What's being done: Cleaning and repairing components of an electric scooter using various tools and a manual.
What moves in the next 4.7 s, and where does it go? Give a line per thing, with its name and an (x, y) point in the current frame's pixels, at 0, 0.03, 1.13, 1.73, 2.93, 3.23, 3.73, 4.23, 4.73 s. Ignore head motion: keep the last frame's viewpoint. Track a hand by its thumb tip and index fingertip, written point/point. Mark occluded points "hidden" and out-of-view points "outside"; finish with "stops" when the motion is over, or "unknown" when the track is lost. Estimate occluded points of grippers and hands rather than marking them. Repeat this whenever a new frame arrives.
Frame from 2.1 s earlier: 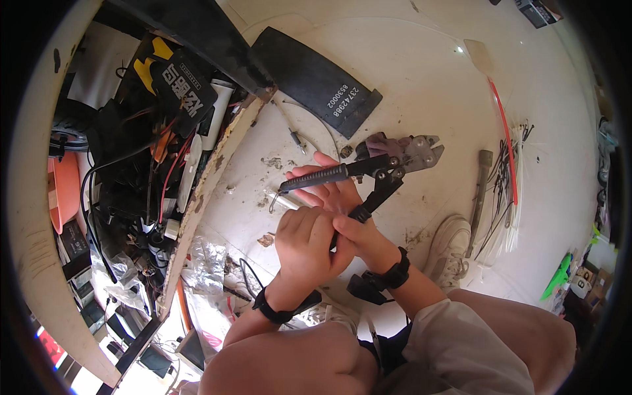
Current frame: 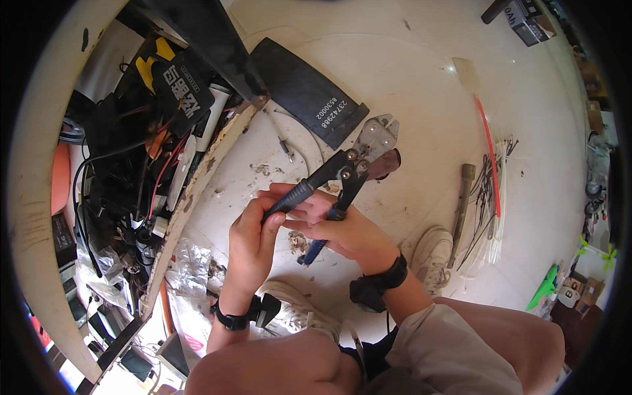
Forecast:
bolt cutters with dark blue handles: (336, 180) (334, 181) (378, 178) (389, 176) (418, 155) (416, 170) (449, 170) (424, 171) (391, 171)
left hand: (281, 213)/(276, 209) (279, 213)/(274, 209) (324, 237)/(296, 185) (336, 238)/(306, 195) (350, 217)/(335, 185) (324, 212)/(307, 197) (292, 207)/(302, 183) (353, 252)/(347, 236) (354, 263)/(327, 244)
right hand: (305, 232)/(274, 187) (307, 234)/(276, 189) (332, 218)/(317, 172) (362, 179)/(362, 167) (364, 214)/(327, 127) (359, 246)/(336, 140) (436, 195)/(415, 139) (445, 149)/(420, 155) (400, 147)/(375, 163)

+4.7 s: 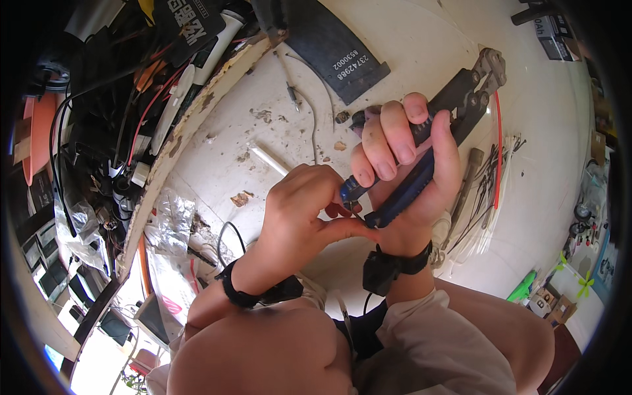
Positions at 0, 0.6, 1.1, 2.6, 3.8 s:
bolt cutters with dark blue handles: (433, 133) (446, 123) (444, 122) (398, 110) (419, 117)
left hand: (368, 233)/(341, 207) (383, 200)/(364, 131) (348, 178)/(350, 186) (329, 202)/(316, 184) (340, 232)/(333, 191)
right hand: (449, 110)/(423, 120) (454, 108)/(429, 104) (446, 108)/(416, 104) (391, 106)/(376, 92) (386, 114)/(378, 90)

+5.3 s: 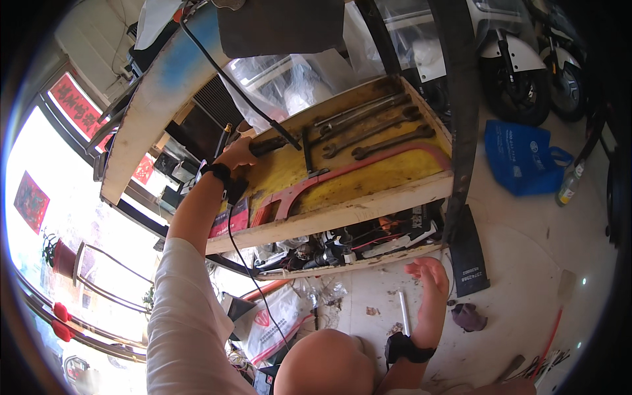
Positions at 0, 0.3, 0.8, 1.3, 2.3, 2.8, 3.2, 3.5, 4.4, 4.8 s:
long metal socket wrench: (506, 372) (506, 372) (506, 372) (506, 372) (506, 372) (506, 372) (506, 372) (506, 372) (497, 389) (500, 345)
left hand: (255, 165)/(254, 148) (253, 162)/(256, 145) (254, 155)/(256, 140) (260, 155)/(263, 136) (249, 138)/(252, 139) (343, 303)/(357, 296) (397, 314)/(408, 308) (380, 306)/(390, 303) (489, 379)/(491, 382) (489, 340)/(490, 336)
right hand: (425, 266)/(417, 261) (423, 272)/(419, 269) (422, 276)/(419, 275) (425, 276)/(421, 274) (471, 290)/(472, 289) (477, 318)/(485, 314) (470, 285)/(483, 287) (468, 277)/(480, 282) (538, 326)/(544, 327) (535, 296)/(537, 291)

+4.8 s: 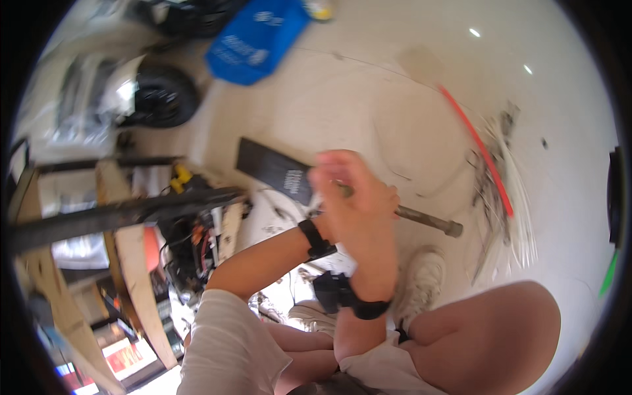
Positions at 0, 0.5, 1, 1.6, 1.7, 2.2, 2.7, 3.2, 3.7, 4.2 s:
long metal socket wrench: (400, 211) (200, 300) (120, 287) (155, 321) (157, 322) (166, 323) (167, 327) (168, 331) hidden hidden
left hand: (390, 210)/(387, 207) (204, 312)/(195, 300) (129, 302)/(124, 301) (161, 328)/(156, 323) (164, 332)/(159, 326) (171, 335)/(165, 326) (172, 343)/(172, 335) (166, 335)/(169, 331) (151, 332)/(150, 327) (196, 348)/(193, 349)
right hand: (315, 175)/(323, 160) (316, 185)/(313, 171) (263, 203)/(265, 191) (263, 208)/(264, 201) (256, 211)/(257, 204) unknown

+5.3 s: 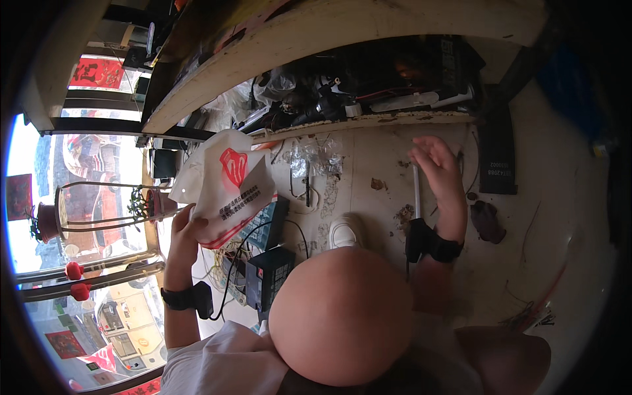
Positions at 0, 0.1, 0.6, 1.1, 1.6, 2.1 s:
white and red plastic bag with manual: (225, 188) (234, 177) (318, 117) (285, 70) (287, 64) (306, 69)
left hand: (200, 222)/(207, 206) (189, 227)/(201, 202) (227, 141)/(227, 115) (224, 85)/(216, 75) (259, 73)/(249, 53) (294, 90)/(277, 60)
right hand: (413, 150)/(413, 142) (373, 161)/(380, 145) (385, 106)/(391, 82) (335, 56)/(345, 23) (363, 52)/(363, 28) (380, 73)/(381, 56)

